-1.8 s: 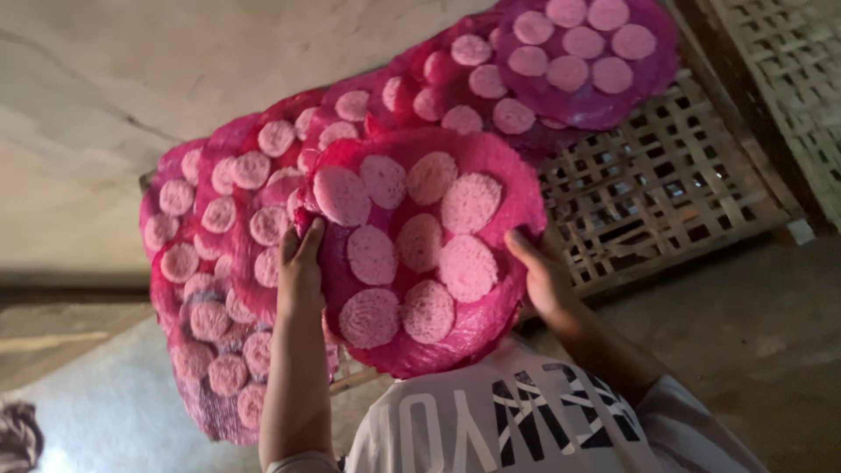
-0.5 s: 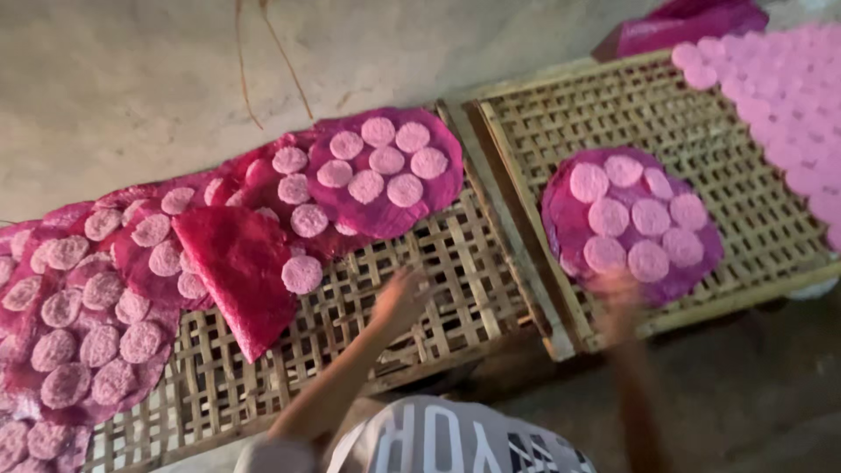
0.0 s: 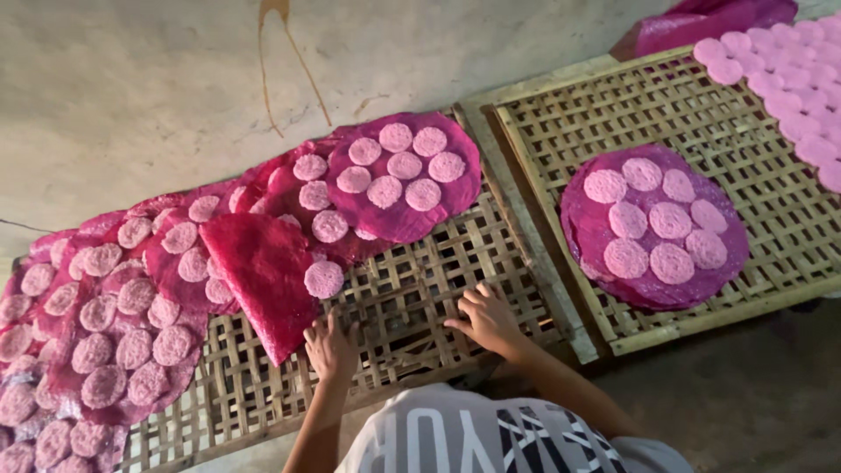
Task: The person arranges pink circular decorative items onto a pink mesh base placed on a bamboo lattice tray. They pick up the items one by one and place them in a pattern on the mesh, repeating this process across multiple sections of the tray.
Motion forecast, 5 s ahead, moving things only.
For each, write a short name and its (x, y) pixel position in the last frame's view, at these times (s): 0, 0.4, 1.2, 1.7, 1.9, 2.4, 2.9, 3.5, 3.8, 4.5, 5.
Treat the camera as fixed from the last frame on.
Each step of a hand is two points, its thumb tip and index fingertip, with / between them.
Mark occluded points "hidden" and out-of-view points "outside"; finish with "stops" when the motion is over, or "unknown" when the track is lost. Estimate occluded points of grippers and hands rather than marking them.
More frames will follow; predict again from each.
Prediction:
pink disc: (708, 217) (708, 217) (708, 217) (678, 203) (690, 206) (753, 96) (762, 73) (751, 76) stops
pink disc: (678, 185) (678, 185) (678, 185) (678, 185) (678, 185) (658, 171) (710, 149) (751, 110) (773, 101) stops
pink disc: (641, 173) (641, 173) (641, 173) (641, 173) (641, 173) (641, 173) (641, 173) (664, 137) (692, 126) outside outside
pink disc: (605, 185) (605, 185) (605, 185) (605, 185) (605, 185) (605, 185) (605, 185) (605, 185) (605, 185) (604, 150) outside
left hand: (352, 326)/(332, 311) (342, 311)/(325, 296) (391, 291)/(378, 269) (665, 246)/(667, 219) (683, 207)/(683, 185) (659, 167)/(645, 152) (712, 144)/(699, 136) (611, 159)/(593, 142) (609, 160)/(592, 151) (566, 173)/(538, 163) (772, 172)/(755, 134)
right hand: (445, 323)/(464, 310) (436, 312)/(458, 308) (569, 289)/(569, 280) (664, 213)/(678, 203) (672, 210)/(679, 204) (757, 100)/(753, 90) (770, 69)/(778, 51) (759, 105)/(759, 95) (771, 100)/(787, 83) (772, 131)/(775, 115) (749, 161)/(721, 164)

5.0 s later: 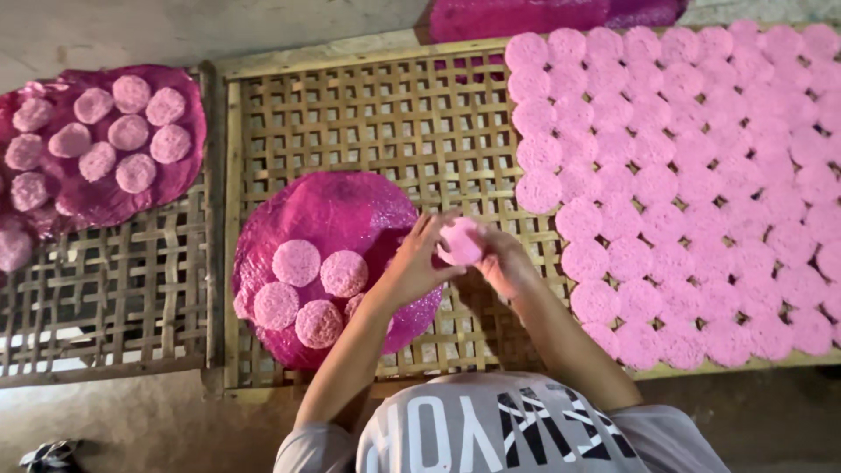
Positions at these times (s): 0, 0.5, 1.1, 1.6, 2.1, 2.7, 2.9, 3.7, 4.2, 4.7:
pink disc: (460, 242) (532, 228) (610, 271) (610, 271) (610, 271) (610, 271) (610, 271) (610, 271) hidden hidden
pink disc: (343, 273) (347, 273) (522, 287) (594, 282) (569, 256) (569, 256) (569, 256) (569, 256) hidden hidden
pink disc: (361, 310) (361, 310) (361, 310) (423, 318) (557, 293) (572, 287) (572, 287) (572, 287) hidden hidden
pink disc: (296, 261) (296, 261) (296, 261) (296, 261) (336, 255) (391, 276) (489, 329) (581, 328) hidden hidden
pink disc: (318, 323) (318, 323) (318, 323) (318, 323) (318, 323) (318, 323) (318, 323) (391, 302) (539, 98) (506, 45)
pink disc: (276, 305) (276, 305) (276, 305) (276, 305) (276, 305) (276, 305) (276, 305) (276, 305) (319, 304) (313, 287)
left hand: (451, 265)/(448, 216) (346, 272)/(333, 259) (389, 305)/(386, 274) (418, 317)/(413, 308) (351, 257)/(327, 237) (399, 284)/(391, 273) (466, 340)/(457, 304) (395, 310)/(391, 304) (313, 279)/(289, 259) (309, 283)/(293, 285)
right hand: (483, 230)/(469, 225) (544, 223)/(547, 200) (520, 286)/(521, 269) (581, 290)/(603, 270) (565, 299)/(572, 282) (527, 294)/(523, 288) (509, 315)/(499, 304) (491, 308)/(476, 306) (537, 98)/(541, 79) (515, 43)/(509, 21)

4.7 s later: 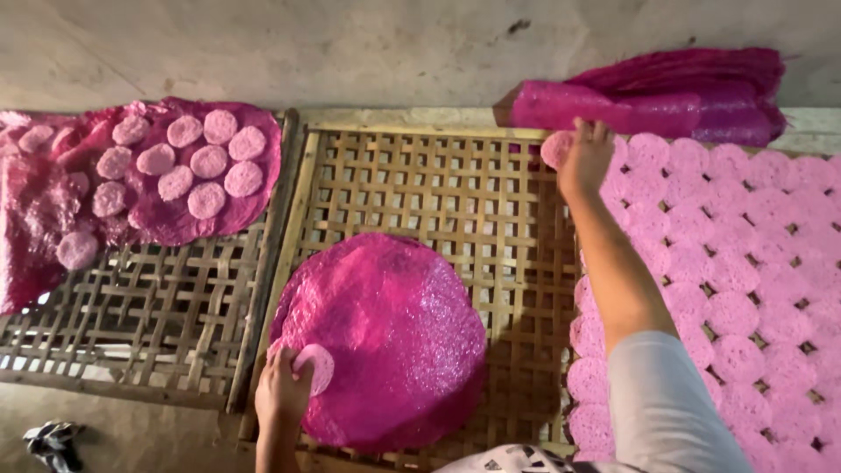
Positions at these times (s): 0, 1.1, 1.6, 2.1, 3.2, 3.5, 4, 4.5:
round magenta mesh sheet: (377, 342) (387, 347) (525, 319) (709, 375) stops
pink disc: (560, 150) (536, 176) stops
pink disc: (313, 368) (558, 205) (522, 221) stops
pink disc: hidden hidden (362, 287) (360, 285) (529, 233) stops
pink disc: hidden hidden (402, 302) (402, 302) (411, 305) (503, 271) (530, 268) (527, 273)
pink disc: hidden hidden (355, 340) (355, 340) (355, 340) (355, 340) (349, 347) (483, 317)
left hand: (310, 359)/(294, 357) (336, 378)/(314, 366) (323, 356)/(299, 339) (358, 284)/(344, 273) (418, 315)/(416, 301) (400, 324)/(395, 296) (355, 336)/(360, 313) (407, 344)/(399, 315)
right hand: (569, 148)/(567, 126) (533, 204)/(534, 190) (628, 269)/(630, 260) unknown

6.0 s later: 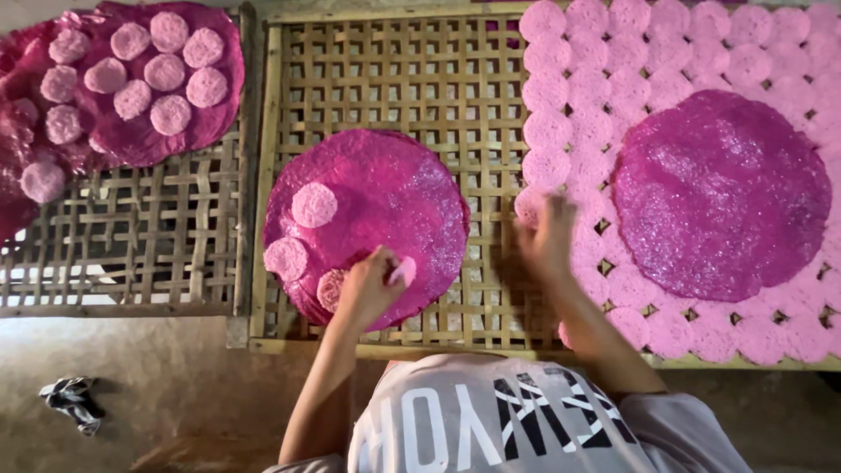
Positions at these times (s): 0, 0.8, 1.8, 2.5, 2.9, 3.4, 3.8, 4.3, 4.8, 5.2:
round magenta mesh sheet: (367, 227) (367, 227) (367, 227) (367, 227) (367, 227) (367, 227) (450, 184) (590, 76) (764, 139) (764, 139)
pink disc: (535, 206) (561, 184) (561, 184) (561, 184) hidden hidden hidden hidden hidden hidden
pink disc: (401, 272) (549, 226) (564, 212) (564, 212) (564, 212) hidden hidden hidden hidden hidden
pink disc: (338, 289) (366, 292) (587, 267) (558, 257) (558, 257) hidden hidden hidden hidden hidden
pink disc: (314, 205) (314, 205) (401, 208) (561, 305) (562, 300) hidden hidden hidden hidden hidden
pink disc: (285, 258) (285, 258) (285, 258) (304, 259) (382, 260) outside outside outside stops
pink disc: hidden hidden hidden hidden hidden hidden hidden (389, 142) (388, 161) (398, 155)
left hand: (406, 277)/(398, 265) (366, 282)/(364, 272) (405, 221)/(399, 198) (309, 248)/(297, 221) (390, 257)/(381, 248) (429, 152)/(389, 125) (421, 133)/(399, 114) (404, 134)/(376, 100) (391, 158)/(384, 136) (394, 157)/(385, 141)
right hand: (516, 222)/(521, 206) (539, 239)/(558, 215) (558, 270)/(563, 254) (572, 297)/(584, 282) (438, 239)/(418, 248) outside outside (703, 45)/(706, 45) (646, 114)/(649, 96) (453, 165)/(441, 148)

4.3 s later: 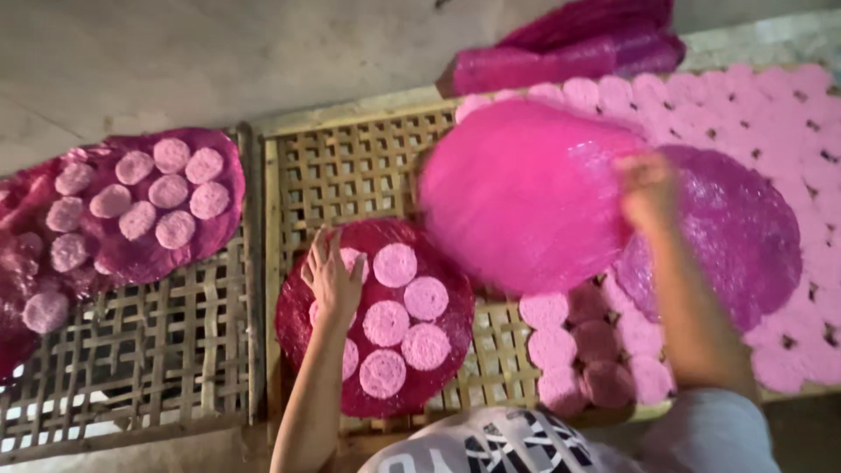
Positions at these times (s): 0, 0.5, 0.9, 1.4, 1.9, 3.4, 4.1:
round magenta mesh sheet: (532, 197) (698, 244) stops
pink disc: (394, 264) (394, 264) (402, 264) (484, 146) (490, 148) stops
pink disc: (350, 265) (350, 282) (360, 276) (367, 270) (384, 250) (496, 180) (496, 180)
pink disc: (325, 313) (325, 313) (325, 313) (325, 313) (325, 313) (499, 215) (503, 208)
pink disc: (426, 298) (426, 298) (426, 298) (426, 298) (426, 298) (438, 309) (500, 248)
left hand: (364, 257)/(336, 229) (353, 278)/(346, 257) (356, 278)/(347, 262) (364, 269)/(357, 257) (392, 257)/(385, 243) (430, 316)/(421, 295) (396, 314)/(382, 289)
right hand: (623, 175)/(626, 174) (577, 244)/(577, 228) (410, 285)/(399, 270) (494, 145)/(496, 135) (429, 205)/(423, 228) (511, 211)/(516, 195) (505, 239)/(502, 226)

